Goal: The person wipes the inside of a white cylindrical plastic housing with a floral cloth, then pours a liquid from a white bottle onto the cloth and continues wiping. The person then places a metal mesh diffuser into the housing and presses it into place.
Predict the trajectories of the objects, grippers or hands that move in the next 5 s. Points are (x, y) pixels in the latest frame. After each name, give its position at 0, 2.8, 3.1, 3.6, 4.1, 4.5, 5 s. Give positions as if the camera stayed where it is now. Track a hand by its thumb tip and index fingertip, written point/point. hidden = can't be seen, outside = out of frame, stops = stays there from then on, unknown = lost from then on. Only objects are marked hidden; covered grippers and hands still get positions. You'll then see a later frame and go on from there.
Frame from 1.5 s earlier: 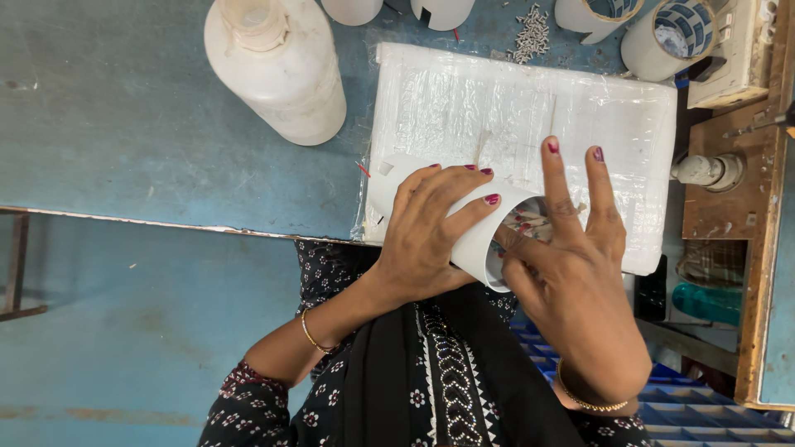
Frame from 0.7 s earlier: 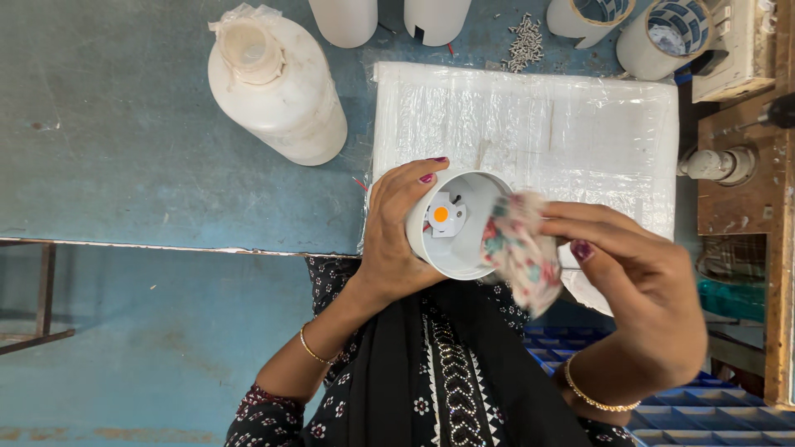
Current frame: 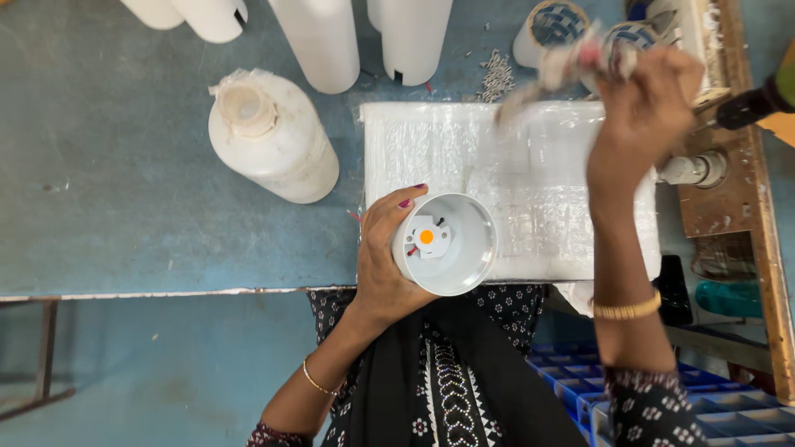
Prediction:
white cylindrical lamp housing: (443, 242) (544, 230) (523, 234) (530, 222) stops
floral cloth: (578, 62) (569, 34) stops
metal mesh diffuser: hidden hidden (572, 232) (551, 222) (545, 211) (548, 214) (550, 216)
left hand: (468, 267)/(408, 205) (557, 290)/(522, 180) (550, 291)/(517, 178) (551, 282)/(522, 168) (553, 276)/(522, 164) stops

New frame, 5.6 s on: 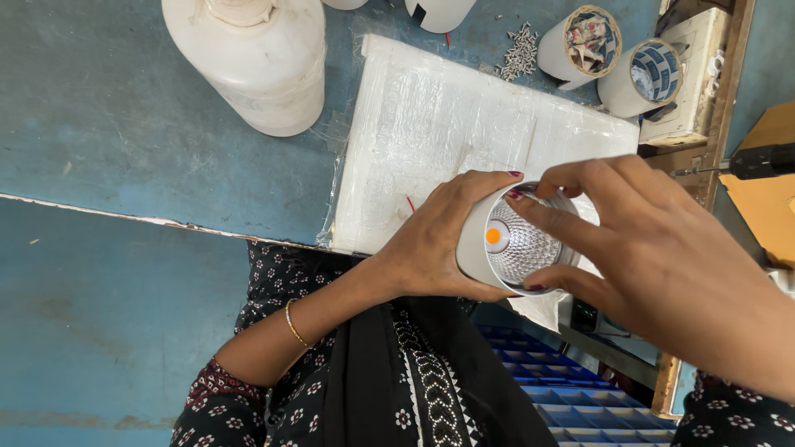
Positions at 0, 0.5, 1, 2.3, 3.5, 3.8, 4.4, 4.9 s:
white cylindrical lamp housing: (499, 240) (497, 243) (431, 243) (470, 246) (464, 250) stops
metal mesh diffuser: (522, 241) (517, 246) (434, 244) (473, 246) (491, 255) (493, 241) (494, 239) (492, 249)
white retaining ring: hidden hidden hidden (719, 383) (496, 250) stops
left hand: (507, 299)/(513, 177) (505, 297)/(511, 180) (449, 302)/(425, 187) (464, 304)/(466, 192) (481, 307)/(477, 190) stops
right hand: (538, 291)/(519, 205) (520, 293)/(516, 212) outside (614, 367)/(690, 275) (513, 313)/(474, 214) (479, 277)/(542, 205) (476, 275)/(536, 203) (496, 308)/(493, 204)

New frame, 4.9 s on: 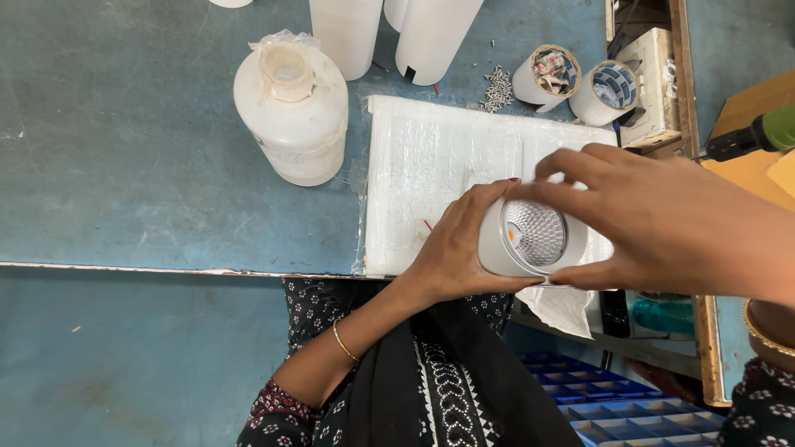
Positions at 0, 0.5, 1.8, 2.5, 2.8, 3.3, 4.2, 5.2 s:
white cylindrical lamp housing: (506, 235) (507, 237) (518, 238) (515, 165) (512, 166) (514, 178) (514, 176) (507, 187)
metal mesh diffuser: (534, 231) (533, 233) (533, 228) (530, 155) (524, 150) (529, 154) (535, 153) (521, 169)
white retaining ring: (543, 228) (541, 227) (566, 233) (561, 152) (549, 149) (532, 151) (539, 150) (526, 165)
left hand: (533, 285)/(512, 181) (535, 284)/(506, 179) (534, 282)/(511, 180) (535, 207)/(514, 102) (533, 206)/(510, 104) (523, 153)/(525, 92) (547, 103)/(565, 110) (553, 132)/(540, 142)
right hand: (552, 277)/(528, 190) (560, 284)/(495, 206) (576, 295)/(528, 210) (551, 207)/(519, 117) (547, 193)/(505, 111) (570, 142)/(537, 123) (586, 171)/(555, 121) (553, 205)/(551, 118)

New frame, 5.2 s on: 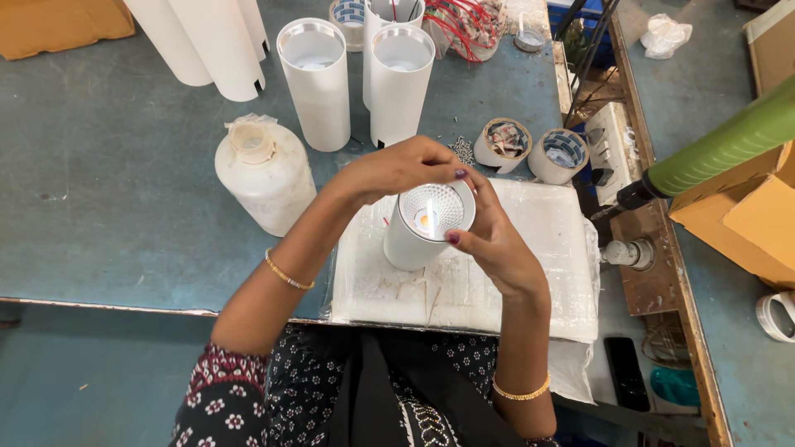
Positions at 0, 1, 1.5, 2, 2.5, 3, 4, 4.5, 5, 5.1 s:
white cylindrical lamp housing: (422, 226) (424, 224) (422, 227) (429, 217) (434, 216) (437, 209) (431, 224) (419, 229) stops
metal mesh diffuser: (434, 210) (440, 211) (437, 212) (449, 196) (456, 191) (456, 182) (444, 206) (437, 211) stops
white retaining ring: (437, 206) (443, 206) (441, 208) (451, 193) (458, 185) (460, 177) (446, 203) stops
left hand: (460, 177)/(458, 188) (468, 173)/(462, 180) (474, 185)/(455, 185) (435, 161)/(449, 158) (441, 166)/(423, 174) (446, 145)/(426, 159) (427, 204)/(411, 172) (432, 172)/(406, 188) (409, 205)/(405, 178) (417, 185)/(413, 180)
right hand: (446, 236)/(455, 165) (438, 235)/(449, 176) (451, 236)/(454, 174) (489, 189)/(465, 185) (481, 170)/(483, 184) (478, 191)/(468, 182) (470, 184)/(475, 200) (451, 215)/(454, 179) (469, 189)/(465, 192) (467, 202)/(458, 183)

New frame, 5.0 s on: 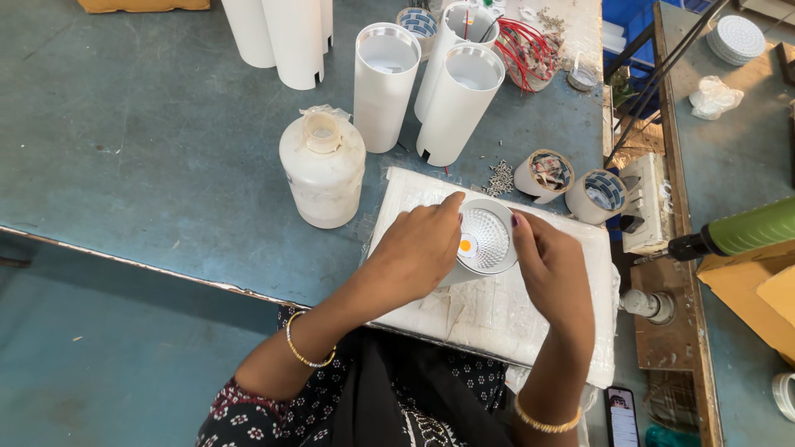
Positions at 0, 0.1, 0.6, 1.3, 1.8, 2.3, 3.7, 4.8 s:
white cylindrical lamp housing: (466, 252) (466, 250) (472, 245) (461, 261) (455, 277) (451, 278) (460, 272) (474, 241)
metal mesh diffuser: (483, 238) (483, 236) (487, 236) (493, 241) (486, 246) (490, 242) (490, 237) (498, 214)
white retaining ring: (487, 236) (487, 233) (489, 235) (495, 235) (489, 243) (491, 238) (494, 233) (502, 213)
left hand: (457, 227)/(454, 200) (468, 209)/(462, 203) (469, 238)/(460, 189) (492, 219)/(459, 216) (467, 219)/(454, 227) (480, 232)/(458, 212) (466, 228)/(457, 224) (500, 182)/(473, 196)
right hand: (517, 222)/(509, 223) (514, 235)/(506, 214) (522, 218)/(517, 249) (518, 238)/(501, 235) (515, 246)/(500, 250) (518, 246)/(494, 255) (527, 235)/(502, 242) (505, 227)/(507, 204)

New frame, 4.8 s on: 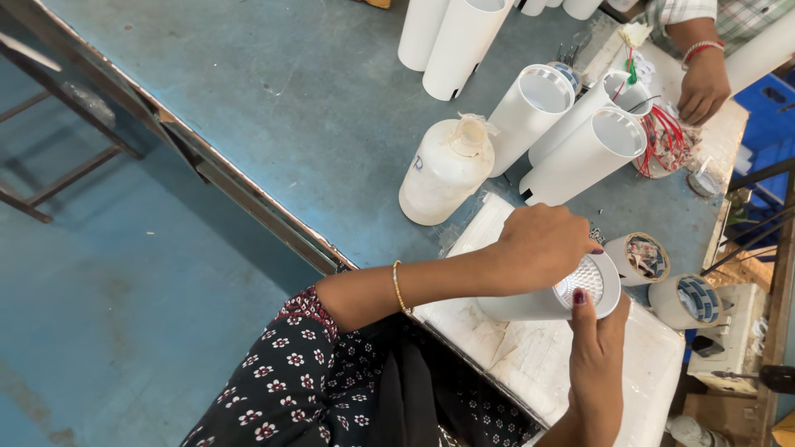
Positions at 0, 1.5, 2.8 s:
white cylindrical lamp housing: (547, 296) (562, 312) (529, 290)
metal mesh diffuser: (583, 281) (571, 307) (529, 289)
white retaining ring: (588, 281) (576, 307) (528, 285)
left hand: (599, 251)/(563, 253) (567, 289)/(557, 253) (529, 252)/(527, 247)
right hand: (587, 296)/(593, 275) (602, 308)/(590, 314) (563, 315)/(569, 281)

